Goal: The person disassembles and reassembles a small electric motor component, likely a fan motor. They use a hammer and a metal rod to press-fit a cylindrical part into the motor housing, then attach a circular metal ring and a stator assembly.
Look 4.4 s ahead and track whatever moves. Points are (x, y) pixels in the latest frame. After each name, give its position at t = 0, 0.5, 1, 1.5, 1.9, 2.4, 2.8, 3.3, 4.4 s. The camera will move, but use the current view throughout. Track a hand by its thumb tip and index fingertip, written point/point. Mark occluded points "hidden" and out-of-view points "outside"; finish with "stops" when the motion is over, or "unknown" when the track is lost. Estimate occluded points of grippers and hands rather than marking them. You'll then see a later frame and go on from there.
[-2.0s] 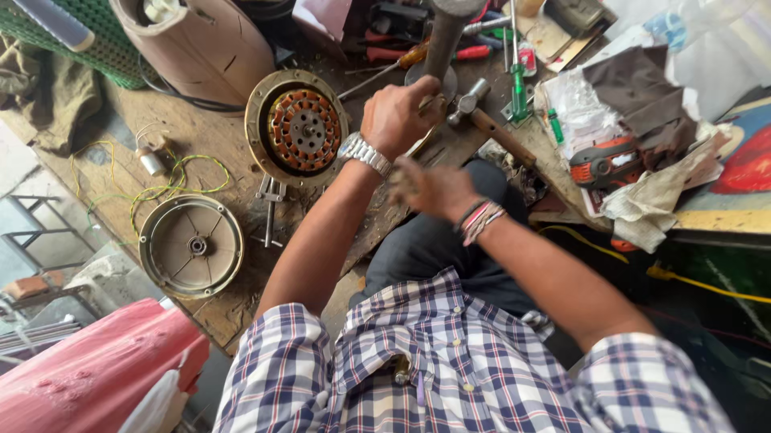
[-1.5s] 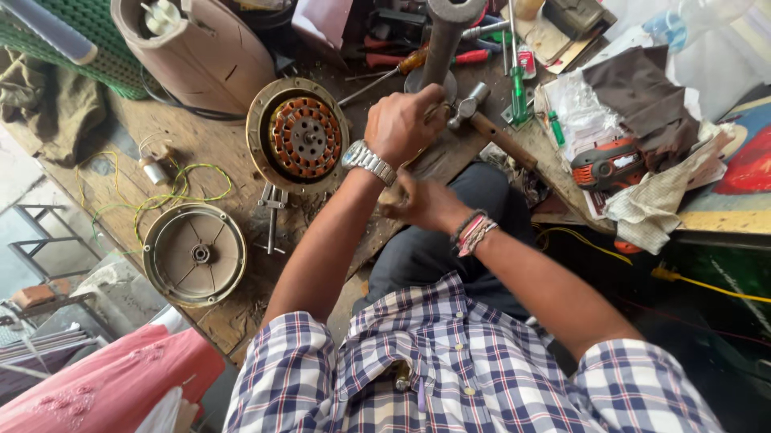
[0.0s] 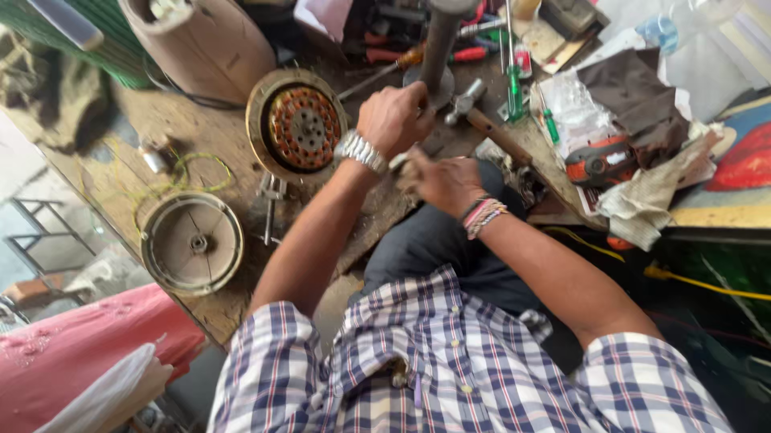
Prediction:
brass-coloured metal ring: (419, 132) (426, 120) (424, 123) (423, 126) (426, 123) (428, 125) (435, 120) (431, 116) (440, 108)
small piece of sandpaper: (406, 176) (404, 169) (410, 175) (393, 181) (423, 162) (399, 188) (417, 170) (411, 176) (444, 138)
left hand: (429, 110)/(418, 103) (436, 98)/(426, 95) (432, 91)/(423, 93) (443, 91)/(432, 86) (446, 91)/(433, 89) (446, 94)/(435, 86) (449, 97)/(437, 93) (451, 81)/(441, 77) (453, 88)/(443, 82)
right hand: (415, 173)/(413, 139) (403, 186)/(406, 149) (400, 189)/(403, 143) (407, 200)/(413, 148) (406, 193)/(409, 144) (395, 204)/(401, 153) (400, 195)/(402, 151) (420, 182)/(420, 141) (420, 182)/(427, 139)

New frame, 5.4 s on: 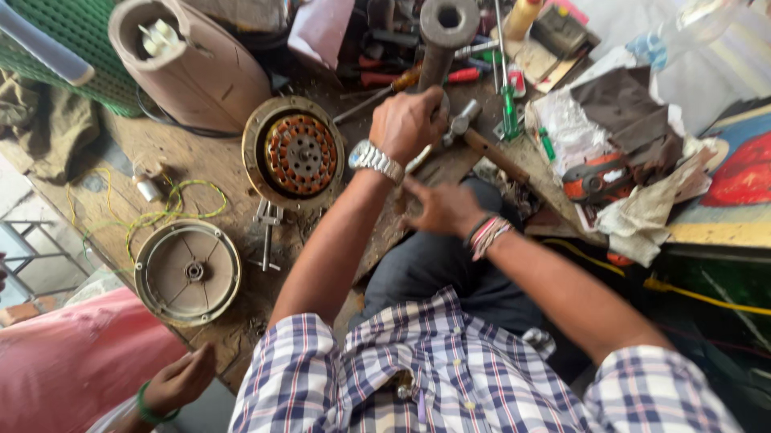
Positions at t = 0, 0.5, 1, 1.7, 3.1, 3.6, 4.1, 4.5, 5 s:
brass-coloured metal ring: (428, 142) (429, 140) (426, 137) (410, 158) (409, 141) (405, 137) (410, 144) (409, 140) (406, 146)
small piece of sandpaper: (407, 202) (399, 202) (399, 208) (437, 191) (418, 151) (418, 148) (427, 157) (410, 177) (415, 170)
left hand: (446, 109)/(437, 103) (449, 103)/(441, 100) (445, 104)/(438, 94) (446, 131)/(414, 111) (428, 98)/(419, 99) (432, 96)/(420, 95) stops
right hand: (400, 221)/(404, 169) (391, 209)/(407, 182) (420, 180)/(422, 169) (438, 185)/(440, 176) (422, 170)/(412, 160) (424, 172)/(412, 154) (445, 166)/(413, 146) (442, 163)/(412, 141) (443, 163)/(411, 140)

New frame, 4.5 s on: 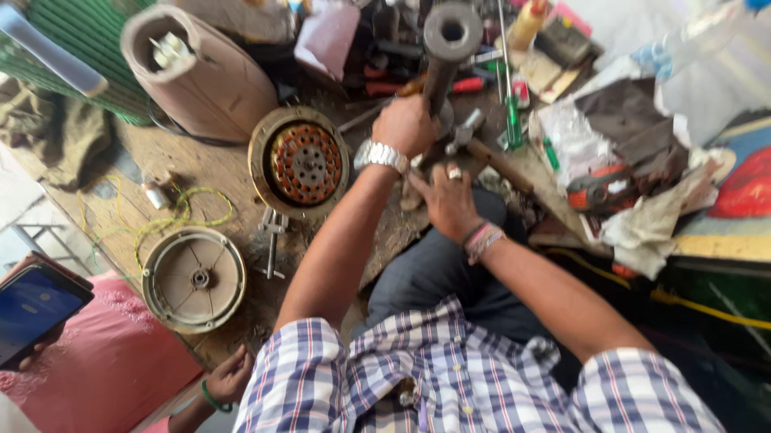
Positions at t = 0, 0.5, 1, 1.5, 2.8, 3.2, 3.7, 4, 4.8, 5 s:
brass-coloured metal ring: (412, 159) (410, 165) (417, 163) (420, 169) (450, 204) (418, 207) (412, 208) (411, 210) (421, 211) (420, 211)
motor housing with copper-wound stator: (301, 162) (301, 162) (301, 162) (301, 162) (331, 186) (411, 206) (409, 206) (407, 206) (415, 205) (414, 204)
small piece of sandpaper: (413, 195) (418, 189) (406, 193) (518, 113) (507, 122) stops
left hand: (435, 118)/(424, 111) (440, 119)/(423, 113) (444, 117)/(427, 112) (442, 123)/(432, 117) (269, 184)/(289, 191) (354, 198)/(375, 195) (351, 200)/(373, 200) (346, 198)/(369, 199) (361, 199)/(382, 195) (362, 198)/(383, 193)
right hand: (445, 181)/(415, 160) (446, 181)/(414, 158) (425, 196)/(407, 177) (474, 170)/(521, 102) (505, 198)/(495, 182) (473, 196)/(463, 176) (462, 204)/(481, 169) (466, 203)/(451, 180) (397, 277)/(414, 177) (400, 272)/(405, 177)

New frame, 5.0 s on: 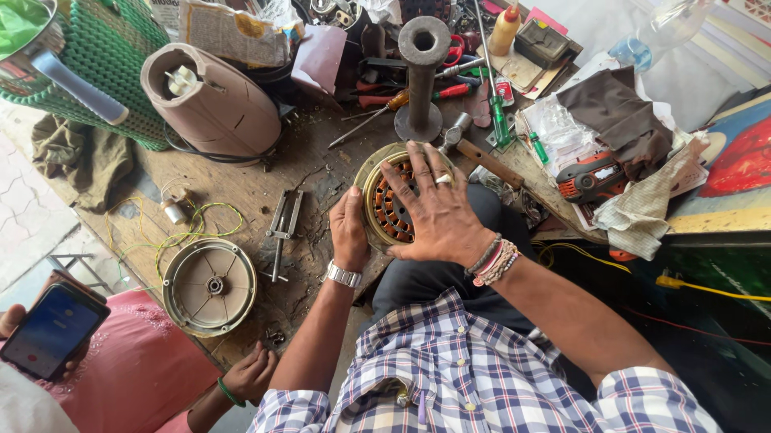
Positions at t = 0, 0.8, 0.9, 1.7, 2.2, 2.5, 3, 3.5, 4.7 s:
brass-coloured metal ring: (406, 198) (407, 203) (406, 200) (409, 195) (405, 197) (409, 200) (407, 195) (396, 185) (407, 198)
motor housing with copper-wound stator: (406, 198) (402, 203) (401, 201) (407, 194) (405, 197) (409, 200) (407, 194) (396, 185) (407, 201)
left hand: (352, 192)/(373, 187) (355, 192)/(373, 187) (355, 191)/(373, 184) (360, 187)/(377, 180) (341, 188)/(365, 186) (356, 192)/(370, 182) (353, 189)/(367, 181) (342, 189)/(357, 182) (348, 203)/(371, 191)
right hand: (392, 258)/(386, 165) (395, 251)/(399, 155) (393, 251)/(397, 157) (394, 247)/(383, 170) (464, 178)/(448, 176) (459, 175)/(447, 172) (462, 179)/(442, 169) (443, 198)/(435, 176) (413, 235)/(411, 210)

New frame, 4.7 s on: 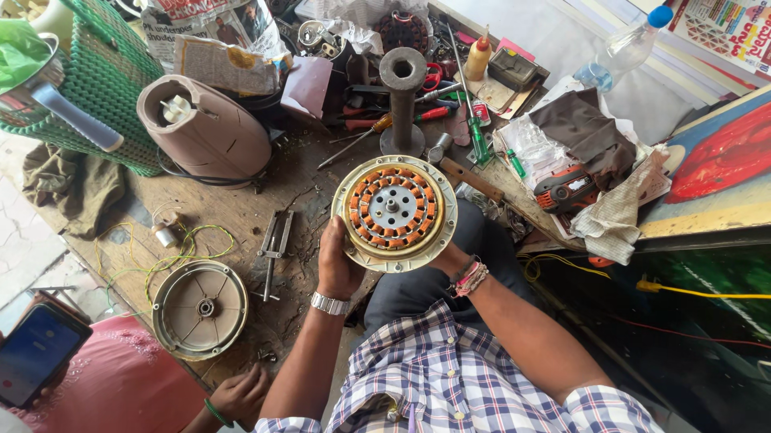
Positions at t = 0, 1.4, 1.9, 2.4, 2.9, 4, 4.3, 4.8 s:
brass-coloured metal ring: (394, 209) (408, 222) (403, 209) (386, 198) (383, 207) hidden hidden (377, 222)
motor housing with copper-wound stator: (394, 213) (411, 227) (404, 212) (386, 200) (382, 205) (357, 239) (361, 233) (376, 220)
left hand: (335, 215)/(358, 203) (340, 212)/(373, 206) (333, 213)/(364, 202) (328, 214)/(345, 199) (342, 219)/(347, 197) (299, 199)/(341, 188) (301, 199)/(341, 192) (337, 246)/(336, 219)
right hand: (402, 246)/(399, 221) (412, 223)/(409, 200) (387, 234)/(388, 210) (431, 189)/(414, 177) (422, 207)/(419, 180) (385, 262)/(395, 247) (388, 260)/(401, 242) (415, 223)/(412, 195)

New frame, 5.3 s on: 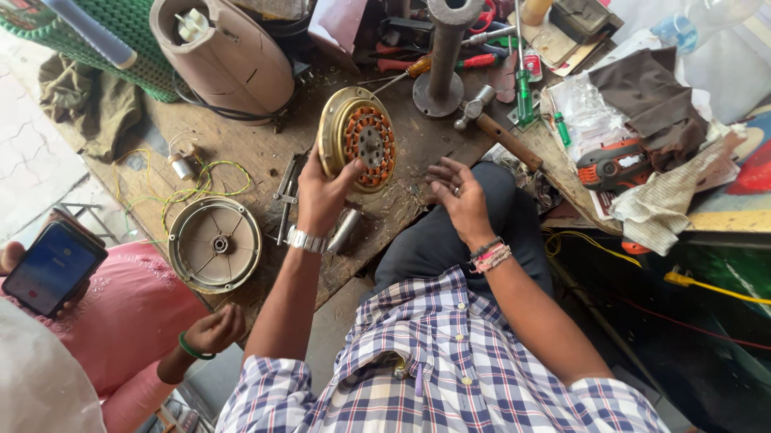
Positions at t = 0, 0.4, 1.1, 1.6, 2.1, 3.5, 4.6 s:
brass-coloured metal ring: (361, 142) (363, 125) (360, 117) (360, 117) (360, 117) (345, 145) hidden
motor housing with copper-wound stator: (358, 141) (360, 126) (358, 118) (358, 118) (358, 118) (342, 146) (405, 163)
round ribbed motor cover: (214, 244) (214, 244) (214, 244) (207, 245) (308, 187) (482, 162) (424, 159)
left hand: (358, 167)/(338, 141) (348, 137)/(324, 107) (269, 187)/(241, 177) (264, 233)/(239, 231) (302, 239)/(297, 237) (337, 125)/(368, 110) (381, 146)/(394, 119)
right hand: (431, 187)/(438, 162) (427, 197)/(429, 174) (427, 199)/(424, 184) (426, 204)/(421, 189) (419, 217)/(401, 201) (519, 150)/(475, 135) (453, 144)/(409, 137)

